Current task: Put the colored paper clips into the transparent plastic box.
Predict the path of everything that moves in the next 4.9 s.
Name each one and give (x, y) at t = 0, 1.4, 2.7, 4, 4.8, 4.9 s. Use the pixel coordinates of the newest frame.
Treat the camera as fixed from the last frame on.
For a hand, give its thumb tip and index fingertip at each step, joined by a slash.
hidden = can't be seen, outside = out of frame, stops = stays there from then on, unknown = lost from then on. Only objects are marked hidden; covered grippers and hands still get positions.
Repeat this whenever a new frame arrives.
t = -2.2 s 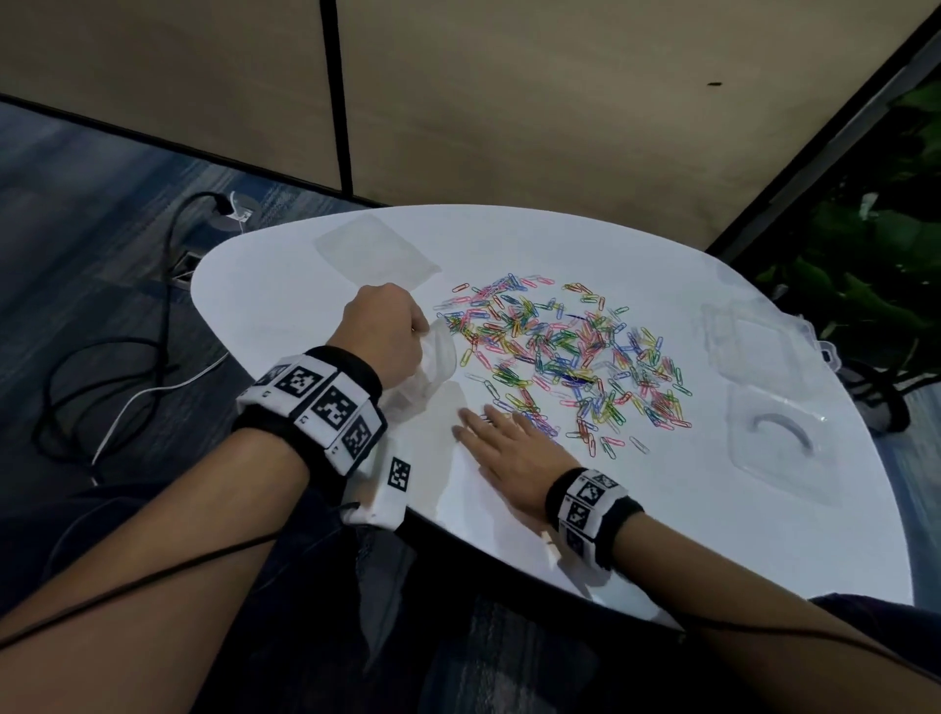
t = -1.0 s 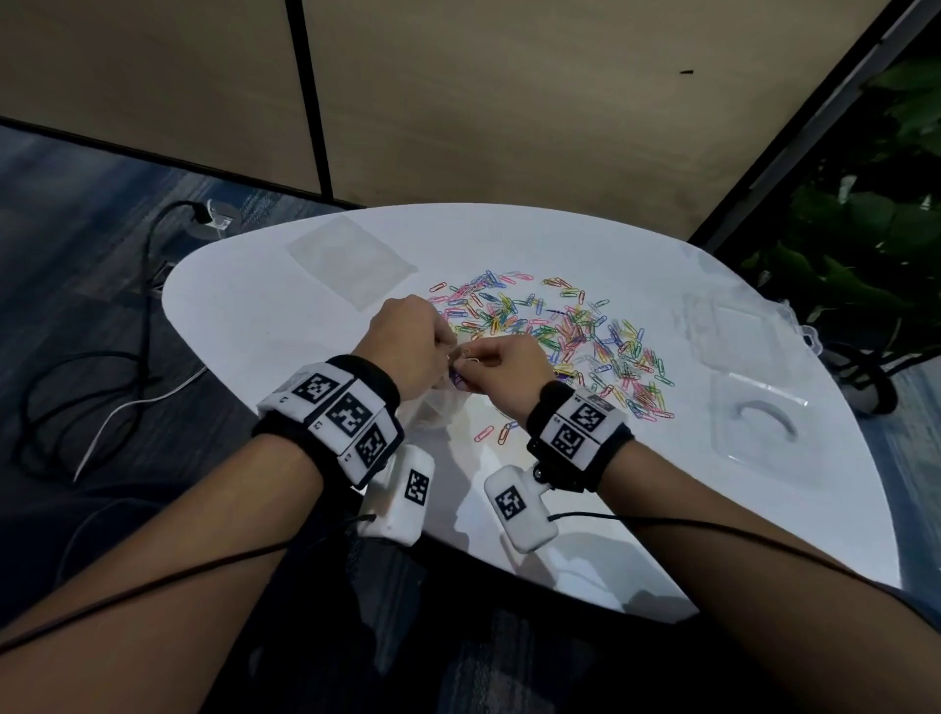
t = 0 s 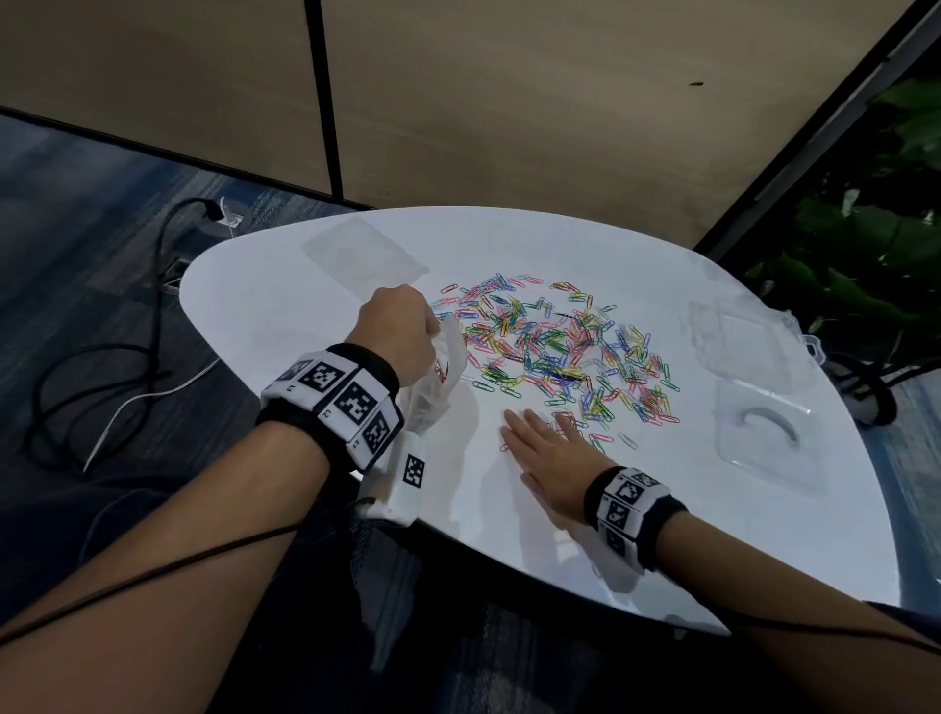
small clear plastic bag: (440, 374) (467, 406) (477, 380) (481, 410) (491, 388) (493, 388)
left hand: (417, 336)/(436, 332) (476, 355)/(491, 352) (459, 346)/(476, 342) (491, 355)/(510, 364) (481, 347)/(497, 346) (481, 346)/(498, 347)
right hand: (528, 466)/(507, 424) (489, 375)/(480, 364) (543, 385)/(536, 366) (507, 382)/(492, 387) (572, 391)/(566, 385) (578, 391)/(575, 392)

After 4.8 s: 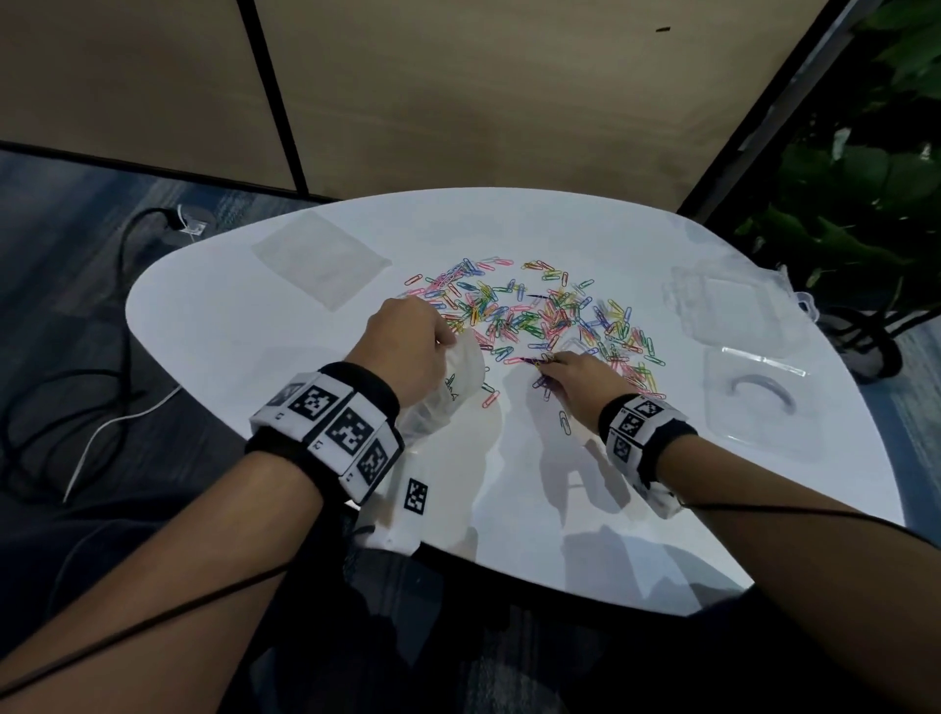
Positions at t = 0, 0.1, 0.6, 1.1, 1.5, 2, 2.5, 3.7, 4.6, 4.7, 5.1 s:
small clear plastic bag: (450, 386) (452, 386) (467, 380) (453, 409) (451, 411) (465, 384) (460, 377) (453, 404) (458, 375) stops
left hand: (434, 344)/(454, 340) (434, 343)/(456, 341) (440, 348)/(464, 344) (457, 351)/(475, 350) (455, 349)/(475, 354) (441, 343)/(466, 343) (434, 343)/(456, 338) (451, 351)/(469, 349) (432, 345)/(454, 341) (429, 344)/(452, 340) (438, 345)/(457, 341)
right hand: (549, 377)/(543, 371) (555, 377)/(553, 377) (549, 318)/(544, 309) (476, 382)/(464, 368) (480, 376)/(462, 371) (505, 352)/(488, 349) (542, 427)/(527, 381) (474, 370)/(473, 365) (527, 452)/(525, 395) (555, 438)/(553, 383) (616, 404)/(599, 363)

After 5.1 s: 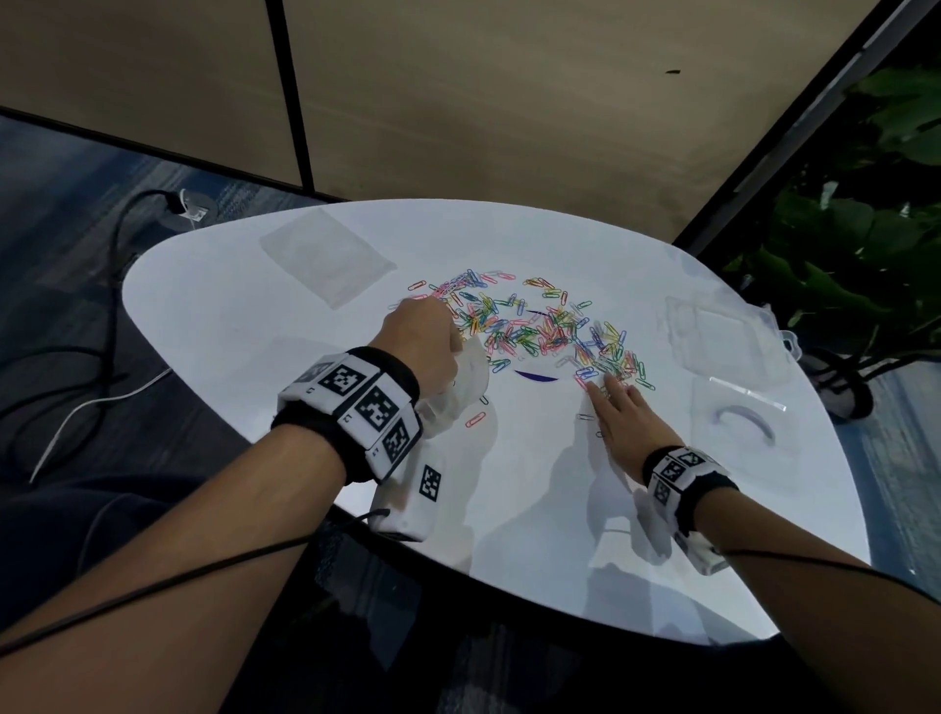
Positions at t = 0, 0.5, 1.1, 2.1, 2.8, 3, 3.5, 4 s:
small clear plastic bag: (462, 383) (467, 389) (458, 410) (469, 385) (463, 383) (467, 385) (448, 412) (466, 384)
left hand: (443, 351)/(461, 349) (450, 358)/(469, 352) (463, 350)/(477, 350) (452, 346)/(473, 344) (442, 345)/(466, 345) (445, 344)/(468, 344) (455, 351)/(475, 349) (445, 346)/(466, 344)
right hand: (606, 424)/(592, 382) (620, 380)/(619, 377) (475, 374)/(466, 366) (598, 421)/(618, 408) (596, 361)/(595, 355) (576, 321)/(575, 318) (463, 378)/(458, 366) (528, 354)/(514, 347)

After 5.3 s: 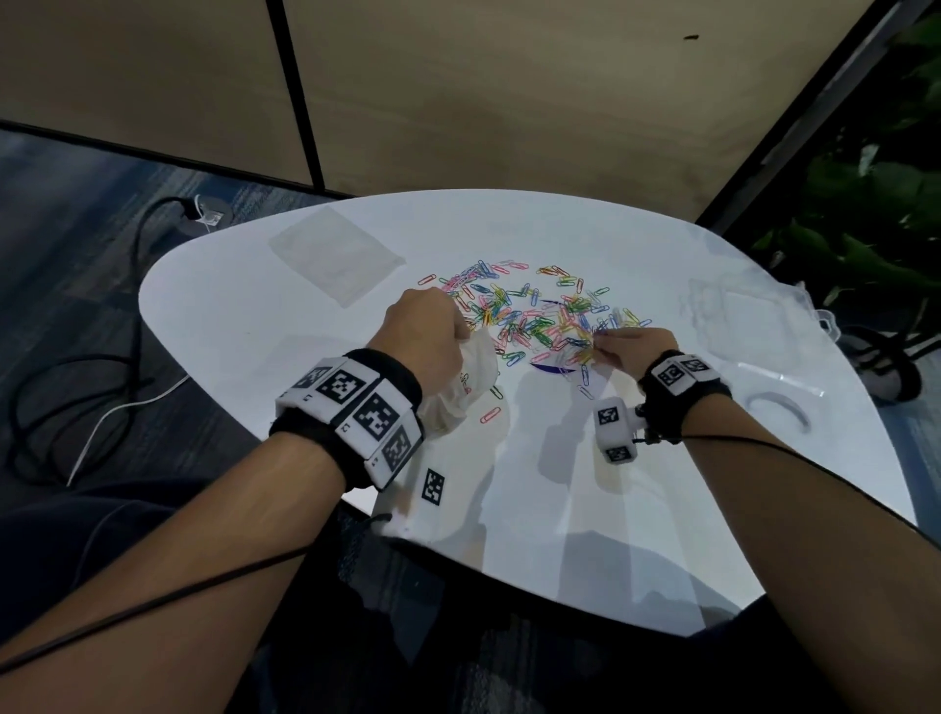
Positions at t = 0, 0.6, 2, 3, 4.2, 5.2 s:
small clear plastic bag: (466, 383) (461, 403) (459, 377) (461, 379) (462, 379) (450, 393)
left hand: (442, 340)/(468, 335) (466, 346)/(482, 346) (435, 331)/(458, 328) (437, 338)/(463, 335) (438, 336)/(462, 334) (445, 326)/(461, 328)
right hand: (590, 340)/(592, 337) (481, 362)/(474, 350) (587, 343)/(586, 339) (507, 346)/(496, 337) (575, 348)/(563, 347) (463, 339)/(452, 337)

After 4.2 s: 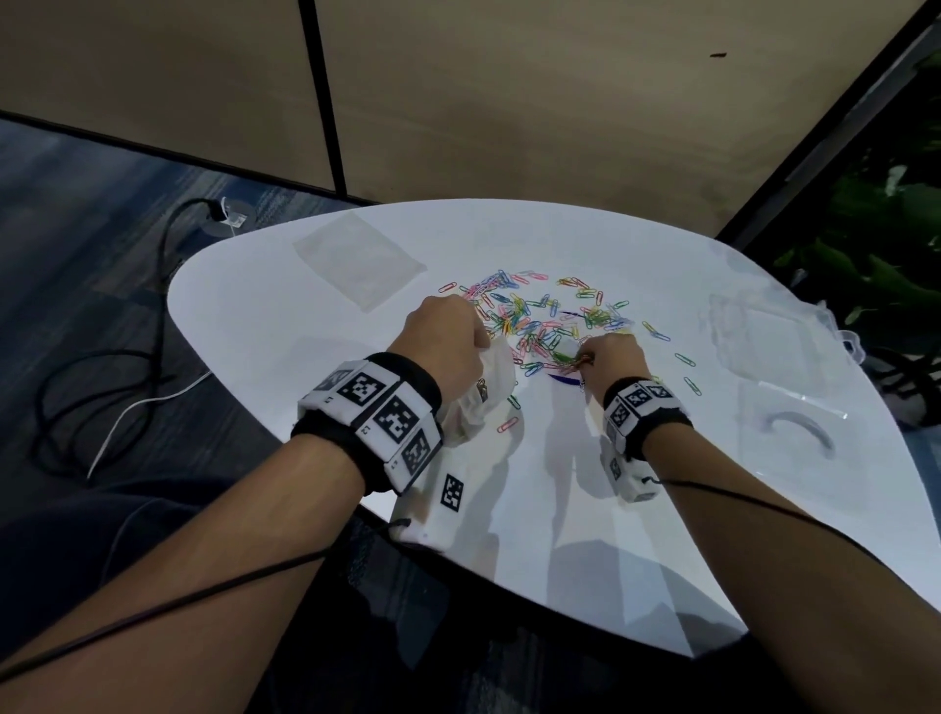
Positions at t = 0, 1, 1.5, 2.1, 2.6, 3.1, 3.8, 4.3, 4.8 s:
small clear plastic bag: (484, 389) (471, 402) (485, 379) (477, 379) (479, 379) (486, 401) (478, 410) (481, 387) (454, 386)
left hand: (462, 345)/(485, 344) (469, 335)/(484, 338) (462, 333)/(481, 337) (455, 335)/(474, 334) (457, 336)/(478, 338) (481, 342)/(498, 355) (493, 347)/(506, 355) (467, 342)/(483, 344) (440, 339)/(454, 336)
right hand: (594, 360)/(581, 360) (486, 349)/(474, 346) (635, 346)/(657, 336) (589, 330)/(589, 309) (608, 336)/(613, 328) (508, 355)/(494, 353) (507, 375)/(488, 367) (562, 336)/(543, 326) (578, 366)/(571, 355)

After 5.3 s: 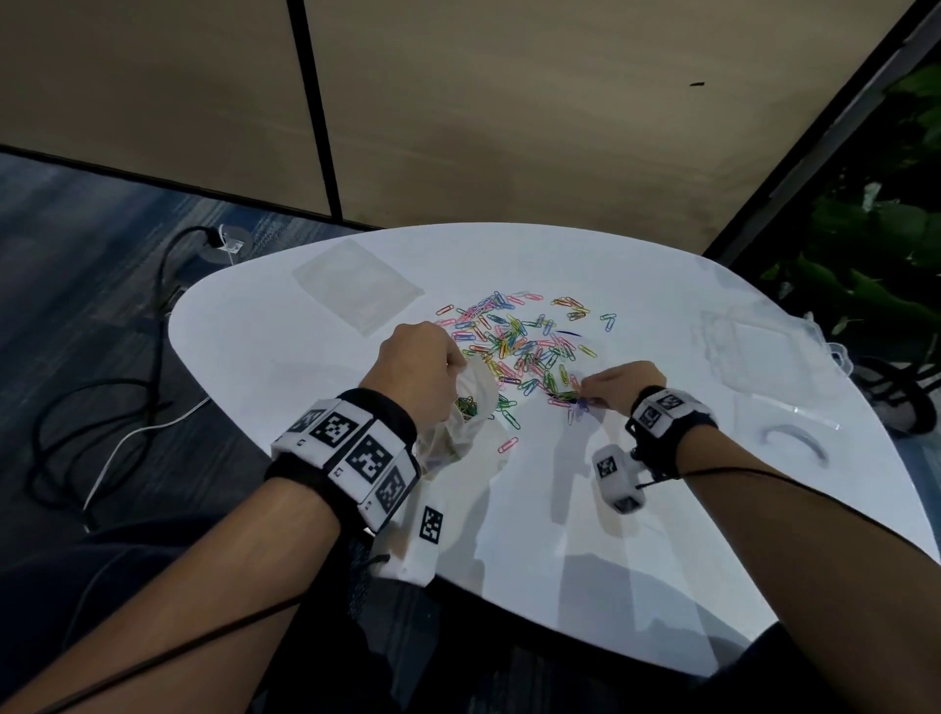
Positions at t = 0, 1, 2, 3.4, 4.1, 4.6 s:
small clear plastic bag: (465, 411) (453, 407) (398, 393) (432, 424) (426, 400) (435, 401)
left hand: (450, 366)/(463, 363) (420, 364)/(444, 367) (375, 351)/(395, 359) (428, 360)/(444, 363) (400, 357)/(422, 355) (411, 360)/(432, 359)
right hand: (582, 400)/(589, 395) (515, 370)/(503, 362) (544, 365)/(540, 369) (450, 384)/(437, 383) (571, 362)/(595, 347) (540, 378)/(536, 381)

